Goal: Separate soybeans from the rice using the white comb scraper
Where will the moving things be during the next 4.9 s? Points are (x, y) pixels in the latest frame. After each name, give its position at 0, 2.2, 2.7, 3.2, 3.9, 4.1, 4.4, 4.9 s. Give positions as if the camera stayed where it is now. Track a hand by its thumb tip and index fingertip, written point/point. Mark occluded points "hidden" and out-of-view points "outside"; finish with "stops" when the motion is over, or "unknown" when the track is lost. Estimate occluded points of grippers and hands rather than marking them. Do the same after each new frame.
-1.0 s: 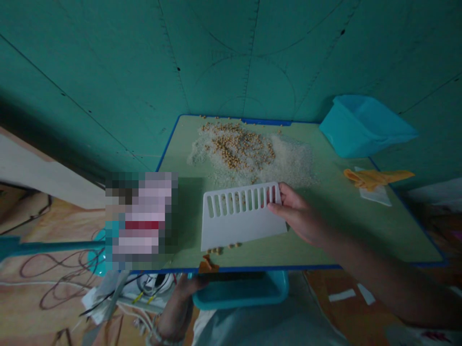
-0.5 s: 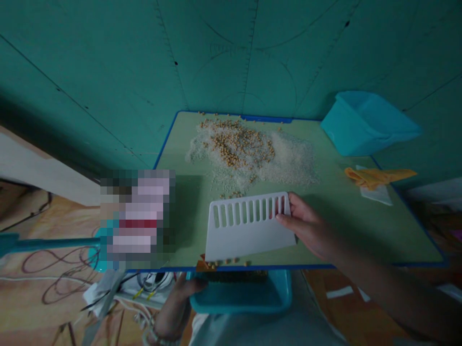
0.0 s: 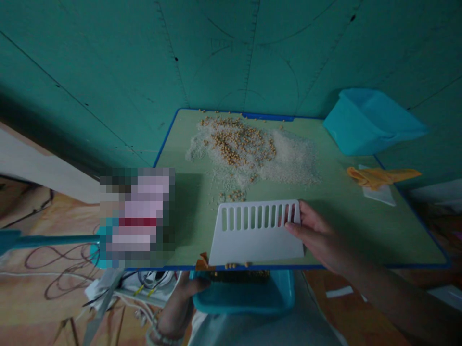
white comb scraper: (258, 232) (264, 175) (261, 186) (264, 187) (269, 197) (279, 199) (284, 201) (284, 210)
teal plastic tub with soybeans: (243, 289) hidden hidden (259, 282) (262, 283) (265, 283) (262, 284) (265, 286)
small cluster of soybeans: (232, 196) (232, 196) (235, 216) (240, 223) (248, 237) (252, 237) stops
right hand: (285, 224)/(281, 213) (285, 171)/(287, 161) (283, 178)/(282, 168) (287, 181)/(285, 170) (294, 189)/(291, 179) (304, 192)/(301, 181) (310, 194)/(305, 183) (311, 201)/(304, 191)

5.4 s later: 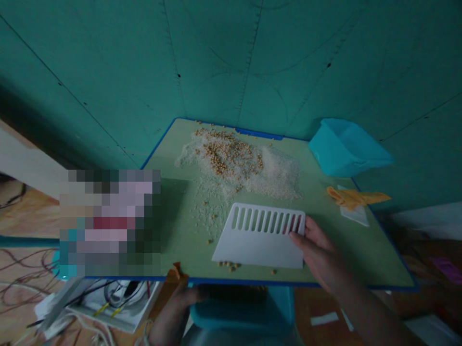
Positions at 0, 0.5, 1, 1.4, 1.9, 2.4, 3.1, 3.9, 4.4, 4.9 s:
white comb scraper: (261, 235) (285, 228) (342, 258) (298, 236) (280, 250) (291, 223) (269, 250) (259, 220) (248, 239) (257, 233)
teal plastic tub with soybeans: (242, 309) (246, 306) (251, 304) (245, 307) (229, 311) (235, 310) (245, 308) (215, 302) (215, 303) (220, 304)
left hand: (204, 292)/(209, 270) (208, 290)/(211, 270) (218, 287)/(218, 256) (211, 297)/(216, 267) (190, 302)/(197, 271) unknown
right hand: (290, 230)/(285, 216) (314, 231)/(312, 216) (371, 266)/(370, 250) (325, 239)/(324, 219) (305, 238)/(301, 216) (313, 221)/(312, 212) (296, 244)/(292, 229) (280, 223)/(282, 212) (272, 234)/(272, 220) (281, 231)/(282, 217)

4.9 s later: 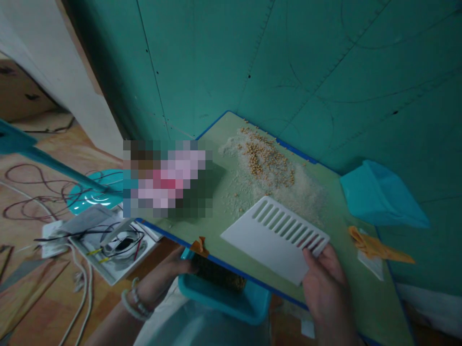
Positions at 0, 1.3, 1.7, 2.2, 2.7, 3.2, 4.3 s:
white comb scraper: (277, 238) (280, 221) (261, 240) (297, 204) (276, 196) (273, 204) (276, 227)
teal plastic tub with soybeans: (224, 287) (223, 286) (218, 287) (224, 287) (216, 283) (217, 283) (222, 284)
left hand: (196, 267)/(207, 243) (192, 265)/(203, 242) (188, 269)/(199, 246) (195, 266)/(206, 243) (186, 269)/(198, 244) (187, 268)/(200, 244) (192, 266)/(202, 244)
right hand: (305, 245)/(306, 233) (305, 229)/(305, 220) (289, 241)/(286, 228) (317, 214)/(322, 205) (298, 200)/(302, 190) (297, 207)/(299, 196) (302, 232)/(305, 221)

